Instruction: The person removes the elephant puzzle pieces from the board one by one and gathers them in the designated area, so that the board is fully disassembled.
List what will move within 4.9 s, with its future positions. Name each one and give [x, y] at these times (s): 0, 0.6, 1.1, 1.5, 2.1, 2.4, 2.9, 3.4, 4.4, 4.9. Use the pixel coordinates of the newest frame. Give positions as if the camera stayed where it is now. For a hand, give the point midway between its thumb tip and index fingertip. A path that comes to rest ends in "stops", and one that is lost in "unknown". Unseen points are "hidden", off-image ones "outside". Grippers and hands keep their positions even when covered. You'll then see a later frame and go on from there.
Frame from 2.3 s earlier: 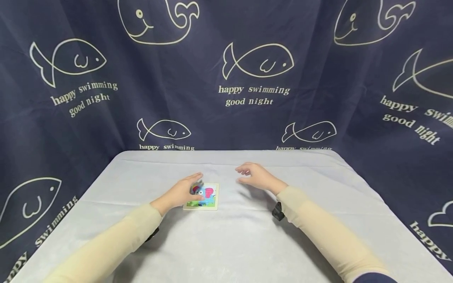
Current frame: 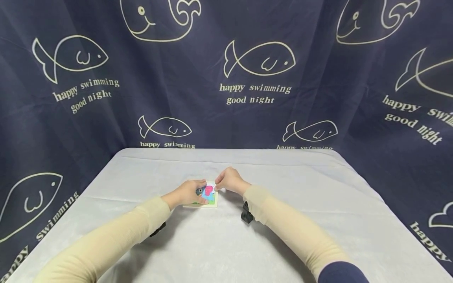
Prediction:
white and pink corner puzzle piece: [211, 186] [211, 186] [211, 185] [211, 186] [211, 184] [212, 182] [218, 174] [225, 169] [229, 166] [229, 168]
right hand: [219, 187] [218, 188] [219, 187] [219, 185] [218, 182] [220, 180] [225, 173] [232, 168] [236, 165] [237, 165]

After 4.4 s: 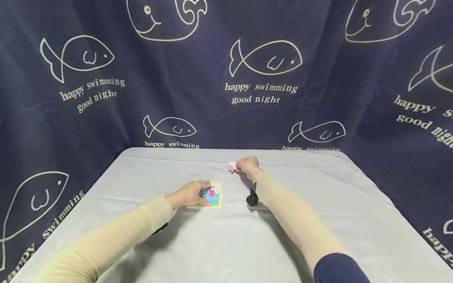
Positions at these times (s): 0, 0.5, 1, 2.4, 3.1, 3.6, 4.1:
right hand: [240, 166] [241, 166] [243, 166] [242, 166] [234, 174] [226, 181] [221, 188]

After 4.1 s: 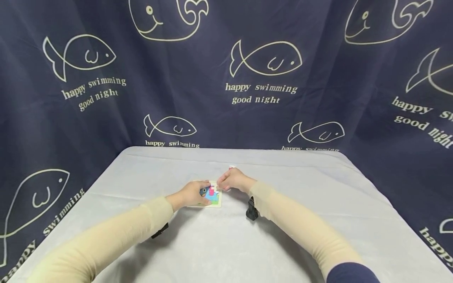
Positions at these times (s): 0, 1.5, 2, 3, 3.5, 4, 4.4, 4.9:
pink, blue and white edge puzzle piece: [214, 193] [214, 192] [213, 191] [214, 189] [219, 186] [224, 182] [227, 179] [232, 177]
right hand: [221, 187] [222, 191] [221, 191] [221, 187] [226, 184] [231, 181] [234, 177] [240, 175]

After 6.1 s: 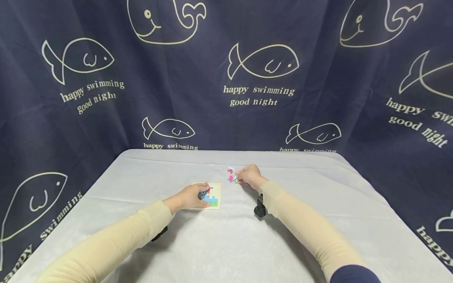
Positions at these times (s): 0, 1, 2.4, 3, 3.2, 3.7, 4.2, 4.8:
right hand: [241, 177] [243, 176] [225, 188] [220, 197] [219, 199] [219, 201] [219, 201] [219, 197]

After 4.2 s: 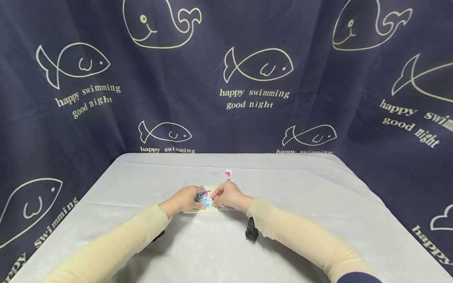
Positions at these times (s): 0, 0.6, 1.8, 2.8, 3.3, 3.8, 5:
blue and green corner puzzle piece: [208, 202] [209, 200] [219, 196] [229, 197] stops
right hand: [217, 204] [216, 200] [225, 193] [234, 195] [236, 194] [236, 193] [234, 191]

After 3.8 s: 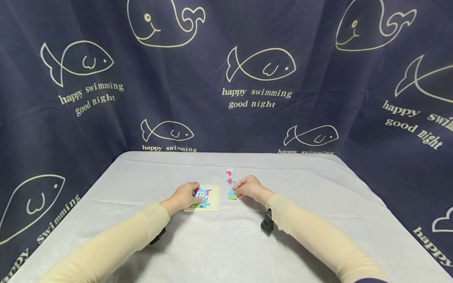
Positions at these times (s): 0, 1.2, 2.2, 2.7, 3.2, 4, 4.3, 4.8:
right hand: [238, 193] [236, 190] [225, 184] [221, 185] [215, 190] [214, 194] stops

